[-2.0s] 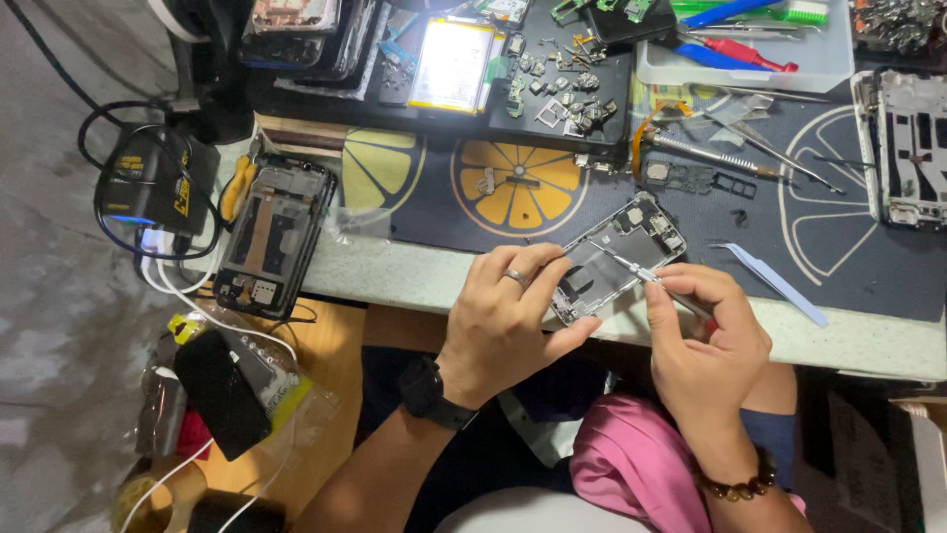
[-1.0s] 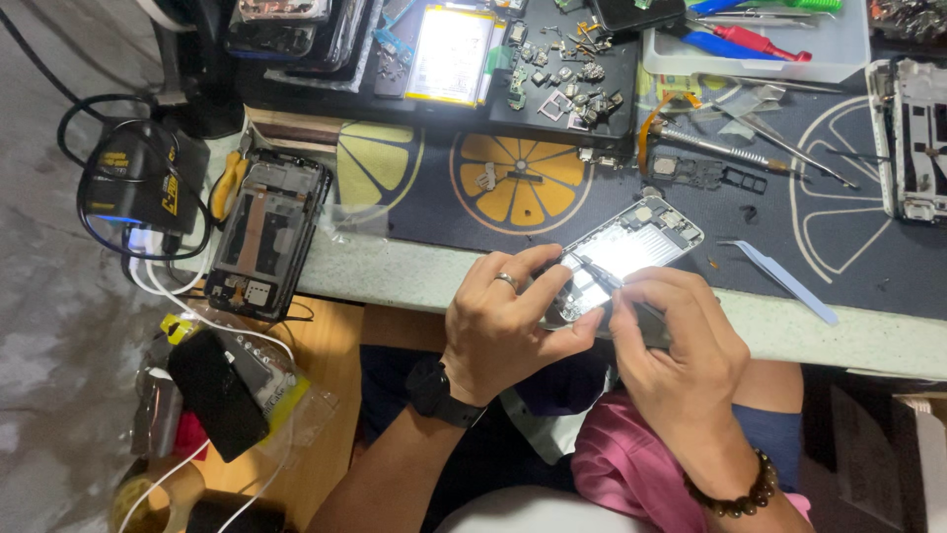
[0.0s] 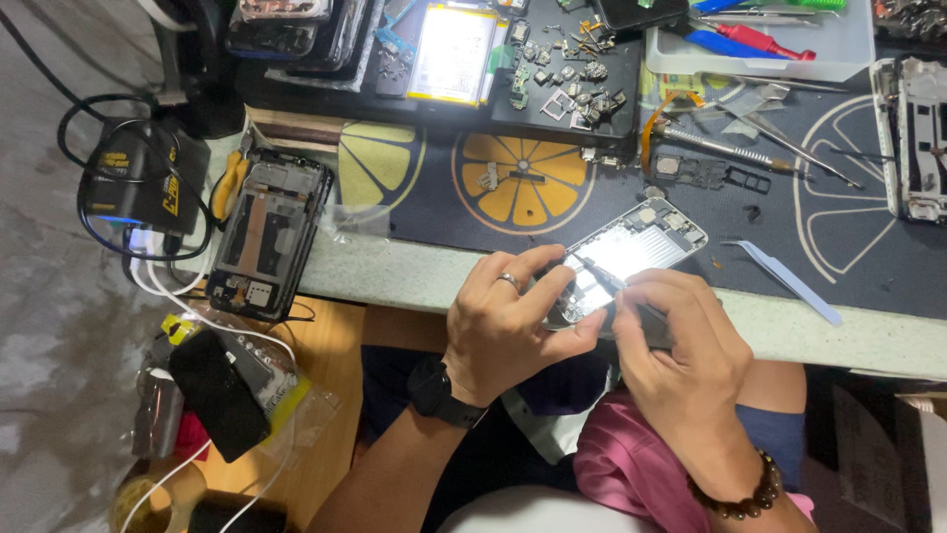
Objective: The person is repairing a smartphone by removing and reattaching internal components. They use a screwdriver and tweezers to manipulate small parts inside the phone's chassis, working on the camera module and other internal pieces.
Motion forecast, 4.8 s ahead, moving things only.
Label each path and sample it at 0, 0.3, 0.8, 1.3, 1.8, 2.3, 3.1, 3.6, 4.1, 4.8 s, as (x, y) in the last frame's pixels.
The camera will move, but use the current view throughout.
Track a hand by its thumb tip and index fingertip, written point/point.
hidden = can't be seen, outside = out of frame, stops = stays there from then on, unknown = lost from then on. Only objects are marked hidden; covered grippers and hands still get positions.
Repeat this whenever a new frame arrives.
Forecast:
red-capped precision screwdriver: (627, 293) (628, 293) (639, 294) (624, 296) (629, 295) (629, 292) (644, 294) (680, 295) (718, 285) (707, 273)
left hand: (597, 312)/(569, 268) (597, 314)/(570, 268) (597, 313)/(568, 269) (596, 315)/(570, 272) (598, 317)/(569, 273) (597, 316)/(568, 272) (601, 324)/(572, 277) (583, 275)/(578, 253) (600, 157)/(591, 158) (558, 192)/(550, 195)
right hand: (624, 300)/(634, 290) (626, 301)/(636, 291) (628, 293)/(653, 289) (624, 301)/(628, 285) (630, 295)/(637, 280) (627, 299)/(636, 282) (642, 306)/(648, 290) (675, 304)/(693, 291) (707, 288)/(730, 280) (708, 276)/(726, 279)

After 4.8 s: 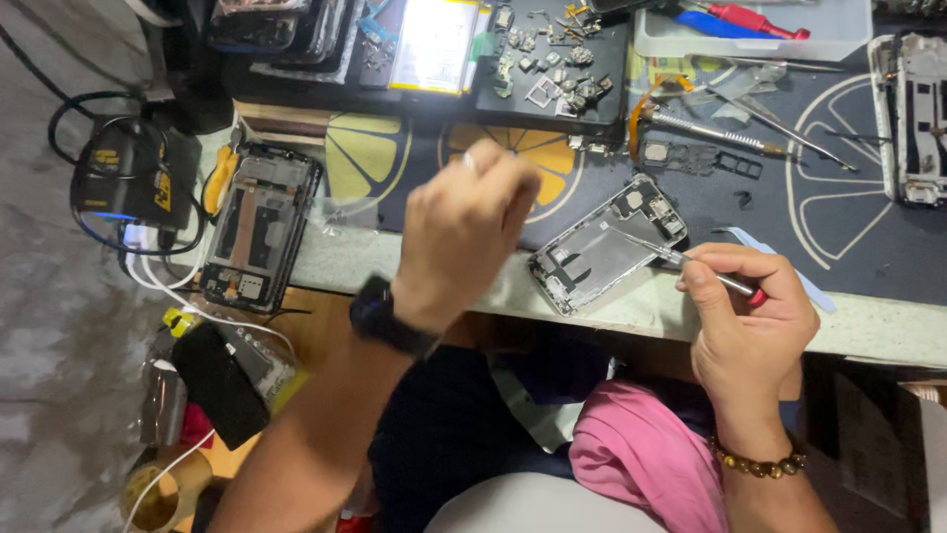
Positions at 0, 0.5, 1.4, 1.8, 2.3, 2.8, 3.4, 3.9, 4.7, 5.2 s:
silver phone chassis: (608, 244) (606, 261) (636, 276) (625, 277) (615, 275) stops
red-capped precision screwdriver: (687, 262) (778, 246) (770, 257) stops
left hand: (534, 184)/(526, 187) (565, 318)/(552, 243) (576, 304)/(560, 206) (573, 311)/(561, 207) (570, 310)/(557, 209) (568, 310)/(559, 211) (569, 308)/(568, 219) (575, 311)/(580, 241) (580, 311)/(581, 243) (579, 312)/(577, 232)
right hand: (688, 266)/(706, 268) (774, 248)/(795, 263) (757, 239)/(765, 239) (624, 261)/(620, 241) (598, 255)/(604, 241) (601, 256)/(607, 247) (610, 285)/(590, 246) (607, 290)/(592, 251) (610, 255)/(614, 238) (605, 247)/(610, 234)

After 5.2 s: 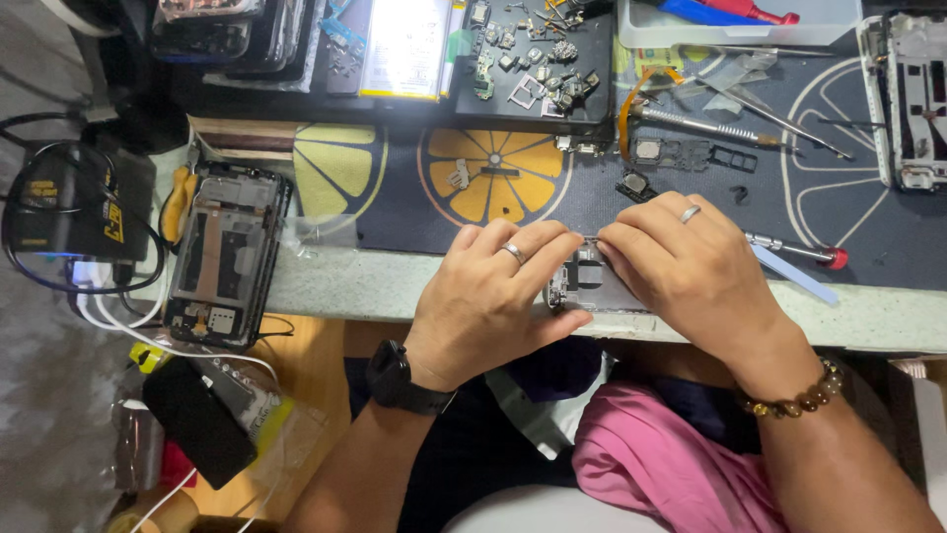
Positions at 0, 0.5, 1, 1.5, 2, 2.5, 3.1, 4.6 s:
right hand: (605, 249)/(610, 236) (598, 264)/(606, 248) (617, 253)/(618, 226) (615, 270)/(606, 247) (608, 262)/(606, 246) (598, 251)/(603, 236) (599, 256)/(607, 245) (586, 283)/(584, 244)

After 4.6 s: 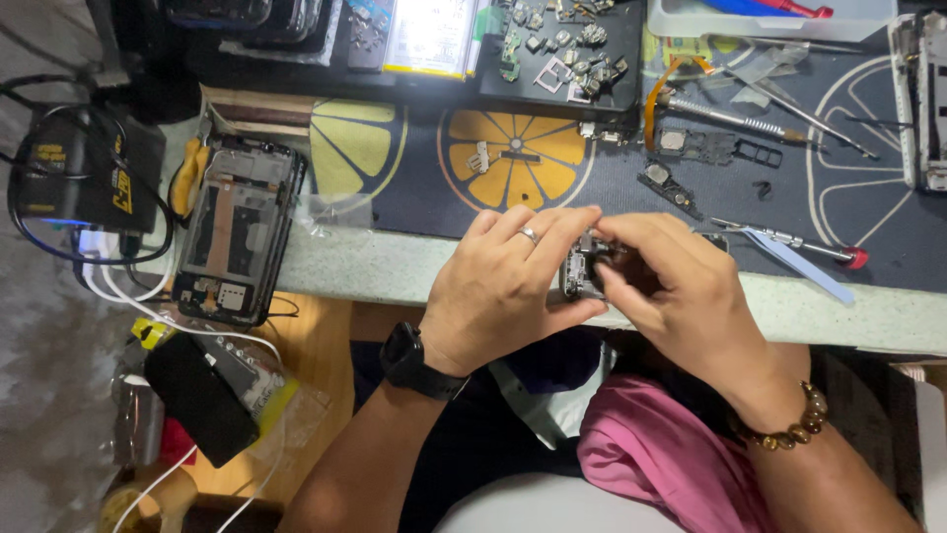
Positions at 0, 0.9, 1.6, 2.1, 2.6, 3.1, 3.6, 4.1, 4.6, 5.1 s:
silver phone chassis: (621, 269) (630, 271) (634, 271) (638, 273) (633, 274) (622, 271) (623, 273) (623, 295) (627, 313) (608, 307)
left hand: (597, 306)/(593, 207) (594, 315)/(593, 194) (594, 314)/(590, 192) (594, 315)/(590, 195) (595, 313)/(593, 195) (594, 314)/(590, 193) (595, 316)/(591, 196) (573, 306)/(602, 204) (579, 248)/(598, 222) (590, 228)/(603, 201)
right hand: (604, 270)/(606, 230) (611, 249)/(609, 233) (614, 255)/(609, 232) (610, 256)/(608, 245) (603, 265)/(600, 244) (609, 253)/(599, 241) (607, 251)/(597, 236) (601, 278)/(608, 263) (617, 257)/(621, 248) (629, 262)/(619, 237)

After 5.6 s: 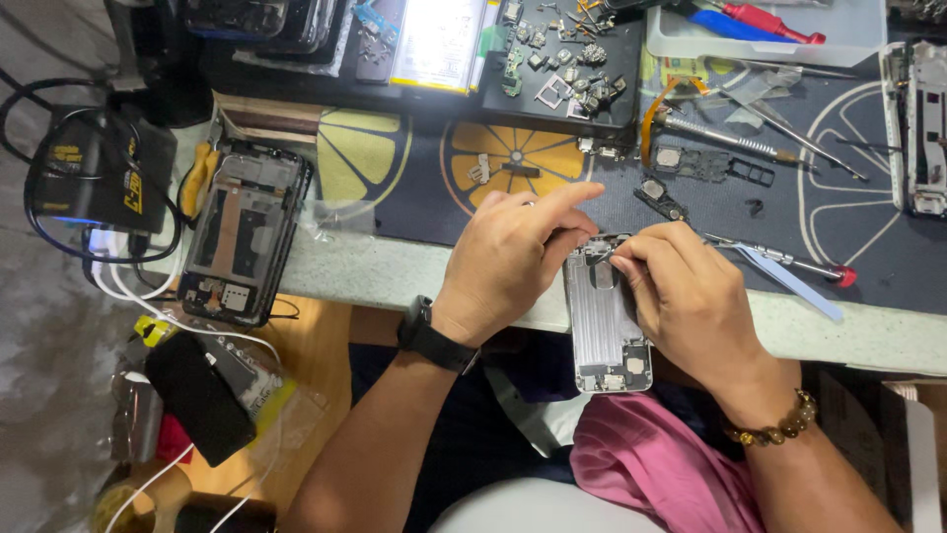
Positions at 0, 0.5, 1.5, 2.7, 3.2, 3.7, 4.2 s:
silver phone chassis: (608, 315) (608, 315) (611, 315) (628, 313) stops
left hand: (584, 234)/(599, 191) (587, 237)/(598, 195) (586, 233)/(597, 209) (609, 269)/(607, 248) (607, 268)/(601, 255) (605, 269)/(609, 249) (605, 268)/(609, 250)
right hand: (616, 261)/(625, 249) (615, 264)/(613, 252) (624, 240)/(629, 234) (637, 267)/(638, 249) (663, 251)/(648, 228) (641, 253)/(645, 233) (642, 241)/(650, 224)

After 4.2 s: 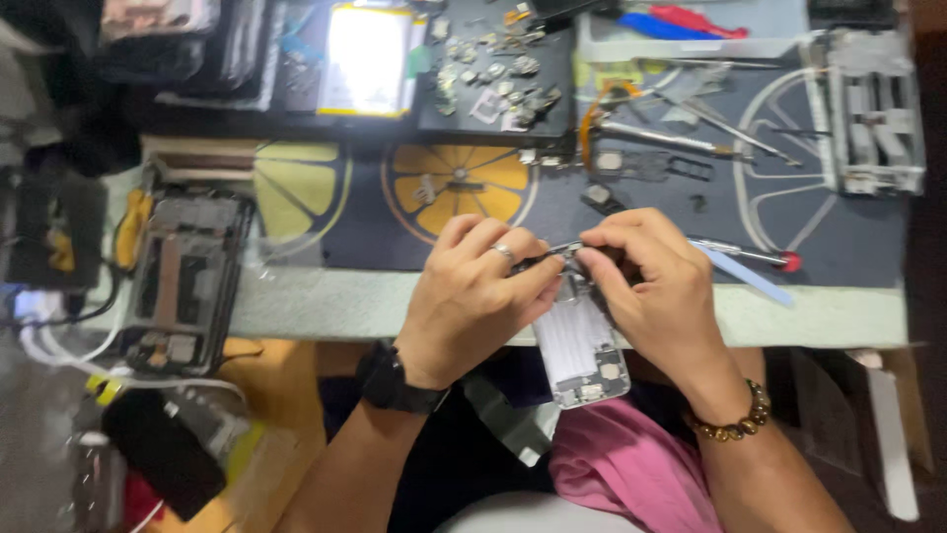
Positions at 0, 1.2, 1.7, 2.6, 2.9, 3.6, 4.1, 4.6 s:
red-capped precision screwdriver: (737, 253) (743, 244) (701, 252) (718, 237) (691, 225) (678, 218) (693, 244) (640, 338)
left hand: (552, 284)/(552, 267) (556, 288)/(551, 266) (560, 290)/(556, 268) (558, 291)/(550, 272) (557, 290)/(552, 271) (558, 293)/(553, 271) (565, 297)/(557, 261) (584, 341)/(591, 330)
right hand: (585, 254)/(590, 236) (750, 255)/(767, 254) (693, 261)/(719, 236) (712, 248)/(711, 232) (678, 226)/(683, 216) (687, 233)/(683, 218) (693, 248)/(693, 239) (599, 336)/(618, 323)

